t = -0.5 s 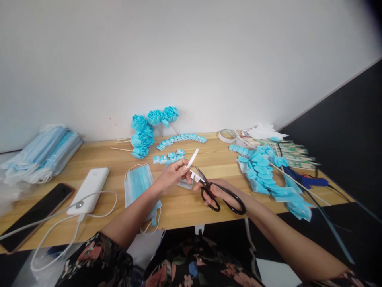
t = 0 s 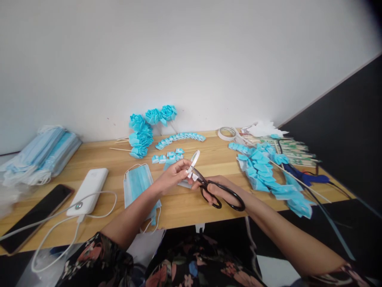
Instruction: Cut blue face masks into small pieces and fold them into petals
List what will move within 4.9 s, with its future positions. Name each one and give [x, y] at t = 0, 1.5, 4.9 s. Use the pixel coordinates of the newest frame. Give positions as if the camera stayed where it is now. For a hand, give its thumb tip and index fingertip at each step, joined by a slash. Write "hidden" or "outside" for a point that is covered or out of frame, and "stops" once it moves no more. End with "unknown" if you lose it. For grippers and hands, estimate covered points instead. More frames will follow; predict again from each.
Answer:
black scissors: [216, 191] [231, 222] [220, 196]
thin white tape roll: [194, 162] [212, 162] [208, 156]
left hand: [190, 171]/[192, 168] [210, 170]/[215, 168] [159, 207]/[201, 237]
right hand: [208, 186]/[194, 192] [237, 242]/[216, 209] [178, 163]/[182, 163]

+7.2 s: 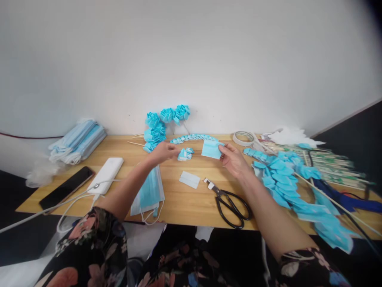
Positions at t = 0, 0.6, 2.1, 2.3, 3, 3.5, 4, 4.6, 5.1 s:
small folded blue petal: [189, 151] [189, 151] [189, 151] [189, 151] [189, 151] [189, 151] [189, 151] [201, 148] [207, 159]
left hand: [180, 152]/[178, 157] [167, 149]/[171, 149] [180, 150]/[179, 152] [176, 144]/[176, 145] [179, 149]/[179, 149] [184, 158]/[186, 153] [191, 146]/[191, 147] [199, 144]/[197, 146] [186, 138]/[185, 142]

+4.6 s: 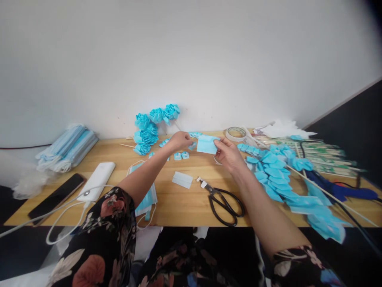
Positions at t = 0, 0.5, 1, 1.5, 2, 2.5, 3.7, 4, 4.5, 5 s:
blue and white cut mask piece: [207, 144] [207, 145] [203, 148] [203, 149] [193, 147] [198, 144] [200, 147] [199, 147] [198, 148] [189, 143]
small folded blue petal: [177, 156] [177, 156] [177, 156] [177, 156] [177, 156] [177, 156] [171, 154] stops
small folded blue petal: [192, 147] [198, 157] [198, 157] [198, 157] [192, 156] stops
left hand: [190, 143]/[189, 145] [177, 138]/[176, 141] [160, 159]/[161, 160] [162, 156]/[164, 151] [168, 158]/[175, 157] [150, 155]/[161, 150] unknown
right hand: [214, 141]/[216, 142] [214, 141]/[216, 142] [209, 144]/[212, 144] [208, 144]/[211, 144] [196, 143]/[200, 142] [203, 140]/[206, 141] [205, 143]/[207, 143] [205, 143]/[207, 143] [204, 144]/[204, 143] [196, 136]/[195, 137]

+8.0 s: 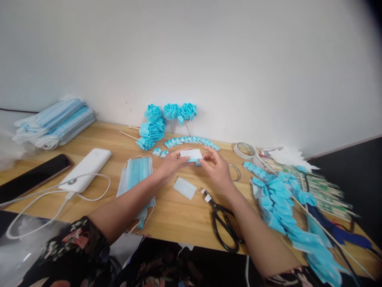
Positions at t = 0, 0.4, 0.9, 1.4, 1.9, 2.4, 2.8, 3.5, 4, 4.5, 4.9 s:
blue and white cut mask piece: [192, 155] [195, 159] [193, 154] [193, 154] [196, 154] [192, 153] [193, 154] [194, 155] [195, 154] [198, 158] [198, 162]
left hand: [192, 157]/[193, 150] [194, 159]/[193, 146] [195, 158]/[195, 162] [195, 158]/[195, 161] [197, 159]/[198, 163] [193, 156]/[192, 160] [195, 160]/[193, 165] [197, 162]/[197, 169] [195, 160]/[192, 167] [195, 157]/[192, 164] [195, 161]/[190, 170]
right hand: [201, 159]/[202, 147] [197, 163]/[198, 146] [198, 161]/[199, 147] [201, 158]/[200, 146] [200, 160]/[200, 146] [205, 160]/[198, 150] [199, 162]/[194, 163] [199, 160]/[201, 160] [198, 160]/[196, 149] [197, 162]/[197, 162] [198, 161]/[197, 158]

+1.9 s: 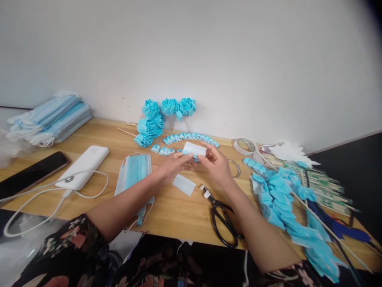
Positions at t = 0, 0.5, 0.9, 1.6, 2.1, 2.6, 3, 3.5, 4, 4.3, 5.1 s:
blue and white cut mask piece: [195, 150] [190, 150] [192, 151] [193, 151] [194, 150] [197, 155] [197, 158] [196, 162] [194, 163] stops
left hand: [196, 155]/[197, 159] [191, 152]/[191, 156] [194, 156]/[192, 161] [196, 158]/[196, 165] [194, 156]/[191, 163] [194, 153]/[191, 160] [194, 157]/[189, 166] [195, 159]/[191, 166] [193, 158]/[188, 167] [194, 156]/[188, 165] [193, 153]/[188, 163]
right hand: [199, 156]/[199, 142] [204, 156]/[196, 146] [198, 159]/[193, 159] [198, 156]/[200, 157] [197, 157]/[196, 145] [196, 158]/[196, 158] [197, 157]/[196, 154] [196, 157]/[198, 159] [197, 158]/[196, 157] [200, 160]/[195, 159] [201, 157]/[194, 155]

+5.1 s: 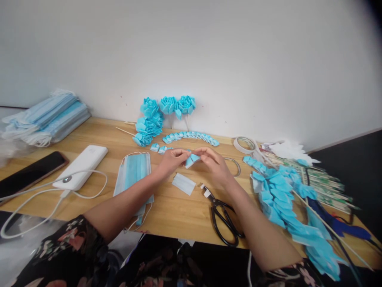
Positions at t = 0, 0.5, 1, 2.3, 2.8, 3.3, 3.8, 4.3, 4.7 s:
blue and white cut mask piece: [192, 160] [192, 160] [198, 155] [199, 164] [194, 152] [193, 152] [194, 153] [198, 153] [197, 154]
left hand: [193, 152]/[188, 162] [191, 153]/[188, 161] [193, 155]/[189, 162] [198, 163]/[191, 171] [193, 154]/[188, 164] [193, 155]/[188, 164] [193, 156]/[188, 165] [193, 156]/[189, 165] [196, 155]/[192, 161]
right hand: [200, 156]/[194, 154] [193, 160]/[192, 163] [198, 155]/[200, 162] [198, 154]/[199, 159] [198, 155]/[198, 157] [197, 156]/[197, 156] [198, 155]/[197, 154] [200, 153]/[201, 158] [198, 154]/[199, 159]

